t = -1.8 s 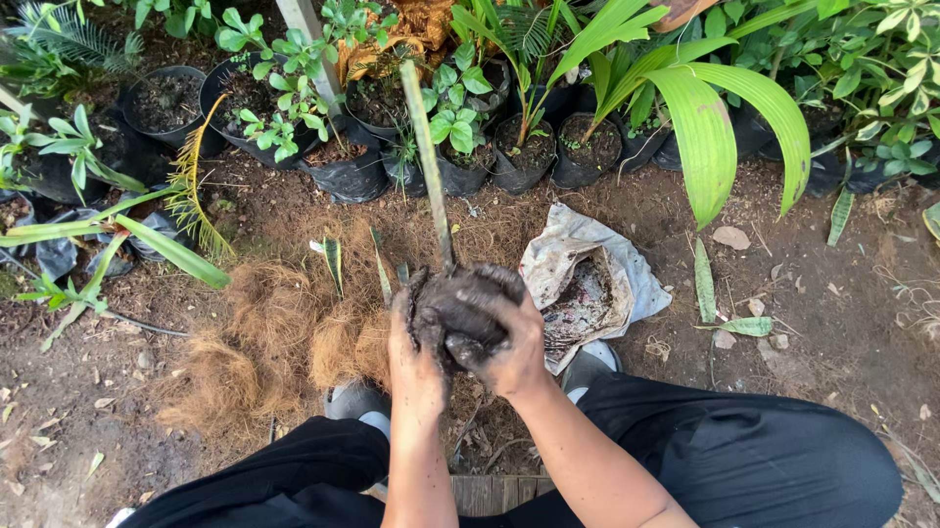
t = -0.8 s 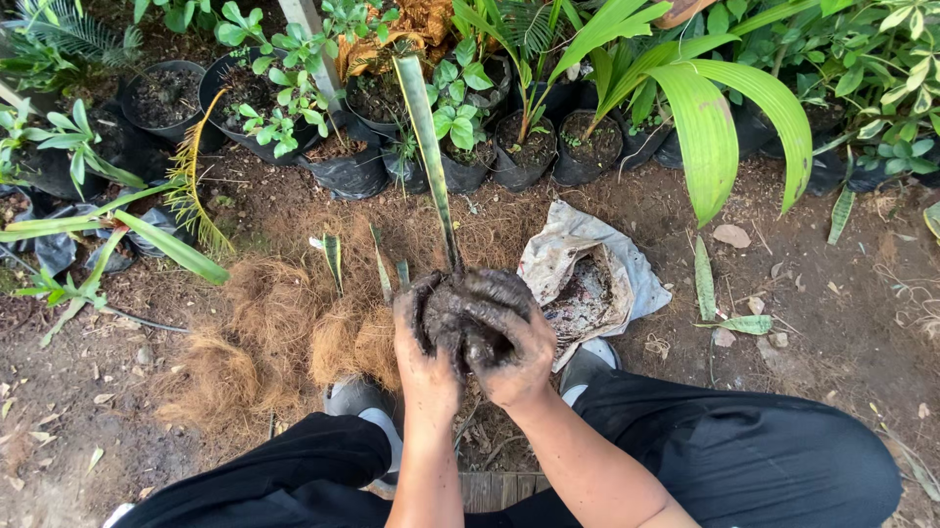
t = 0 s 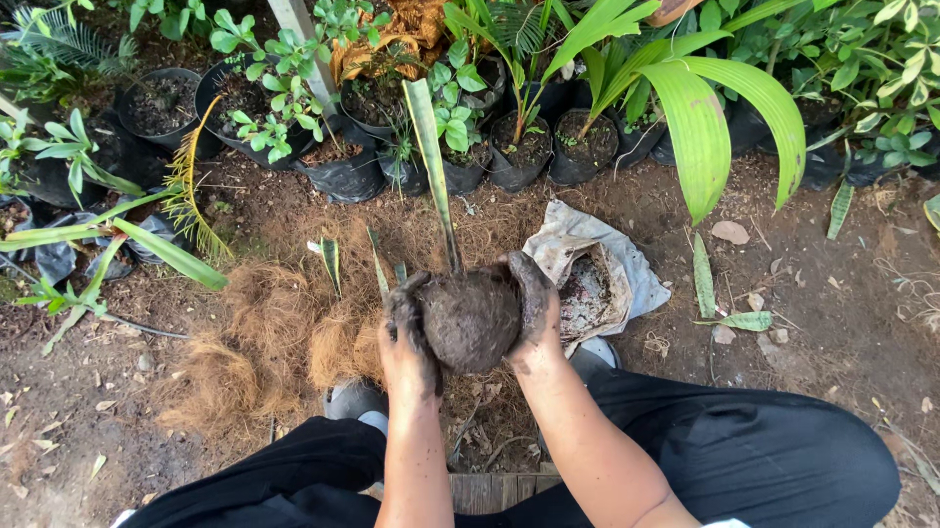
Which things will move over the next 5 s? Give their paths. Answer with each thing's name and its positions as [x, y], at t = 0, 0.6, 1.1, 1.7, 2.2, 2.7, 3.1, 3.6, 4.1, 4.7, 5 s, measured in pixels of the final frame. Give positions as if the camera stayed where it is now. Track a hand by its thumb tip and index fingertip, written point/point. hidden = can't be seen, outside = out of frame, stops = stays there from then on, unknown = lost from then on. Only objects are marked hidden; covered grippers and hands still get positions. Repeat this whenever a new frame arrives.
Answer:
mud ball with snake plant cutting: [468, 317] [450, 317] [453, 307] [459, 315] [455, 304] [461, 312] [462, 311] [460, 309] [443, 314] [461, 310] [458, 312]
left hand: [406, 297]/[423, 278] [400, 298]/[406, 287] [392, 293]/[427, 291] [426, 304]/[407, 294] [408, 299]/[413, 281] [448, 313]/[419, 274] [421, 298]/[401, 279] [454, 316]/[415, 271] [380, 297]/[411, 276] [446, 305]/[411, 271] [420, 302]/[424, 276]
right hand: [518, 268]/[505, 264] [538, 301]/[515, 291] [487, 295]/[476, 265] [520, 274]/[511, 262] [500, 286]/[474, 262] [513, 274]/[505, 272] [504, 281]/[484, 251] [477, 290]/[478, 267] [509, 345]/[472, 264] [519, 284]/[512, 274] [521, 304]/[517, 284]

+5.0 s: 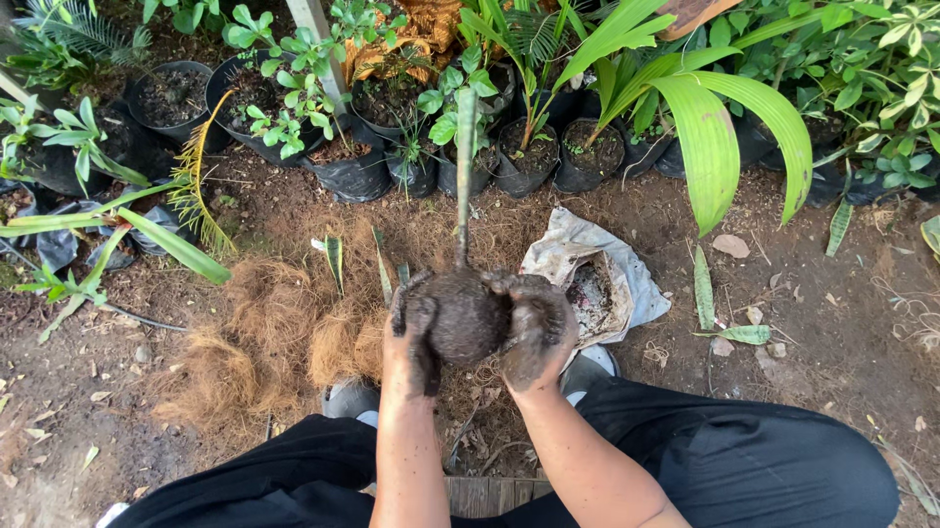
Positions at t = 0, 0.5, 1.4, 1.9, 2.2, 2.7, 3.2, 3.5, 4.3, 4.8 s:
left hand: [424, 303]/[428, 277] [400, 306]/[431, 281] [396, 302]/[410, 287] [459, 332]/[436, 280] [415, 302]/[413, 294] [438, 308]/[417, 283] [425, 306]/[404, 290] [420, 305]/[402, 282] [407, 306]/[415, 279] [469, 332]/[433, 278]
right hand: [526, 308]/[522, 288] [467, 311]/[483, 266] [489, 320]/[478, 262] [491, 307]/[497, 290] [482, 334]/[519, 298] [502, 284]/[489, 263] [514, 285]/[492, 269] [455, 332]/[476, 270] [445, 365]/[483, 265] [511, 301]/[504, 270]

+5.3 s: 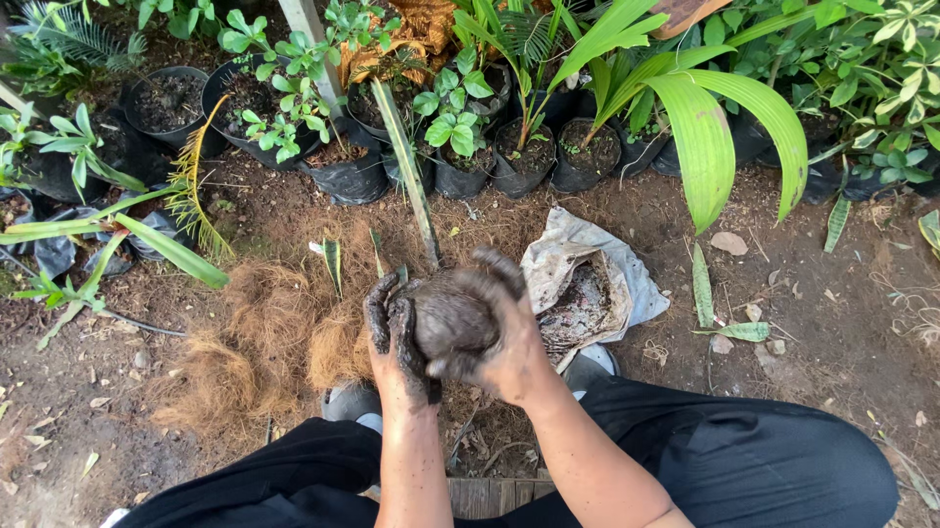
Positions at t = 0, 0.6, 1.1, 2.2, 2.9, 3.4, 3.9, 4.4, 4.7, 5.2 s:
mud ball with snake plant cutting: [449, 320] [459, 320] [453, 323] [468, 315] [469, 310] [454, 314] [458, 322] [463, 327] [458, 331] [448, 327]
left hand: [405, 306]/[397, 279] [453, 331]/[417, 277] [420, 320]/[405, 289] [455, 325]/[424, 277] [477, 338]/[428, 274] [396, 310]/[392, 295] [463, 343]/[435, 288] [422, 310]/[409, 286] [404, 304]/[412, 288] [379, 301]/[394, 290]
right hand: [434, 369]/[461, 279] [507, 285]/[495, 270] [486, 298]/[471, 268] [522, 281]/[508, 274] [532, 280]/[520, 270] [497, 270]/[472, 259] [510, 290]/[500, 281] [555, 371]/[532, 325] [464, 340]/[458, 287] [455, 369]/[446, 272]

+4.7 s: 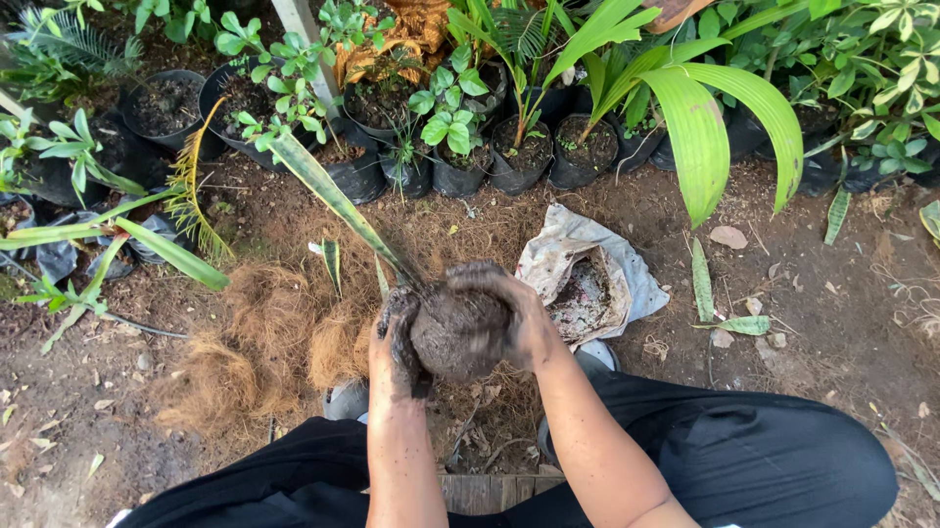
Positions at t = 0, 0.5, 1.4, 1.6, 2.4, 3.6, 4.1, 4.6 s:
mud ball with snake plant cutting: [457, 329] [447, 324] [459, 298] [449, 307] [459, 303] [457, 305] [452, 309] [447, 313]
left hand: [403, 302]/[411, 286] [378, 300]/[393, 289] [460, 336]/[415, 274] [449, 329]/[410, 273] [400, 292]/[407, 269] [391, 301]/[407, 286] [449, 323]/[413, 275] [387, 302]/[410, 287]
right hand: [462, 337]/[456, 284] [454, 366]/[445, 270] [516, 263]/[498, 258] [506, 273]/[495, 264] [547, 290]/[495, 254] [487, 291]/[472, 260] [496, 304]/[487, 269] [460, 315]/[453, 252]

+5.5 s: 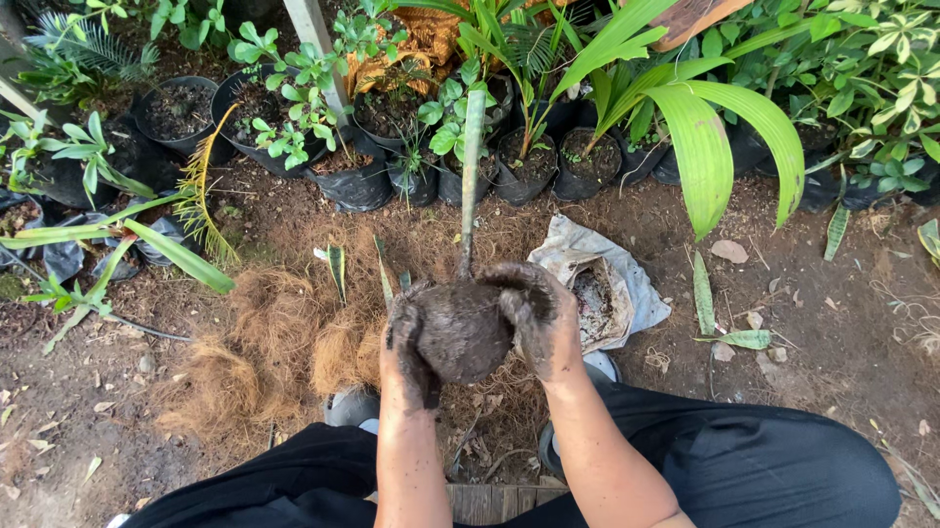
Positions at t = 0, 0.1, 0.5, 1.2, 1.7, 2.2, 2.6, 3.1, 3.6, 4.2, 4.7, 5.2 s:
left hand: [408, 307]/[421, 293] [390, 313]/[424, 293] [402, 313]/[420, 310] [393, 315]/[426, 294] [399, 313]/[428, 294] [460, 323]/[408, 293] [372, 318]/[417, 289] [398, 315]/[418, 286] [404, 333]/[418, 287] [400, 320]/[400, 291] [412, 322]/[412, 300] [398, 318]/[413, 301]
right hand: [505, 295]/[499, 271] [514, 263]/[488, 255] [477, 331]/[472, 280] [537, 271]/[500, 258] [500, 291]/[476, 276] [500, 288]/[498, 273] [465, 385]/[465, 273] [566, 307]/[490, 265] [518, 300]/[515, 274] [500, 333]/[497, 263] [514, 316]/[500, 274] [476, 340]/[489, 265]

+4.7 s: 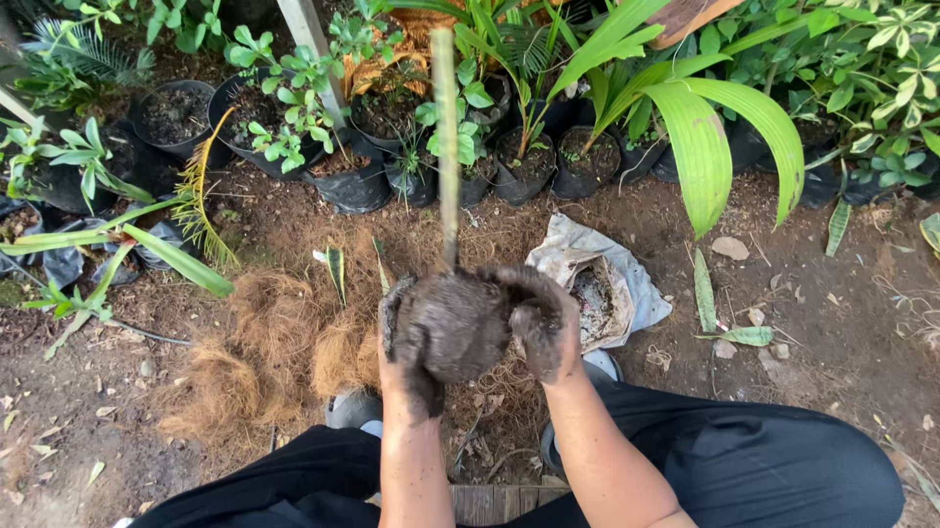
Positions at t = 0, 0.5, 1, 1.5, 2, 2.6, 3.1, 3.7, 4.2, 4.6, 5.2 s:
mud ball with snake plant cutting: [454, 324] [465, 319] [459, 321] [460, 325] [468, 329] [471, 330] [464, 324] [468, 333] [465, 315] [477, 333] [459, 331]
left hand: [412, 325]/[412, 303] [398, 321]/[413, 304] [407, 326]/[399, 289] [394, 315]/[415, 292] [475, 344]/[441, 285] [450, 330]/[420, 293] [404, 319]/[403, 313] [437, 336]/[434, 289] [411, 309]/[420, 291] [456, 328]/[434, 290] [406, 317]/[422, 302]
right hand: [513, 318]/[499, 276] [476, 343]/[488, 267] [518, 295]/[505, 285] [508, 309]/[483, 263] [498, 316]/[496, 303] [517, 338]/[516, 306] [489, 329]/[481, 271] [507, 322]/[504, 297] [507, 281]/[490, 258] [538, 304]/[533, 289] [493, 353]/[486, 282]

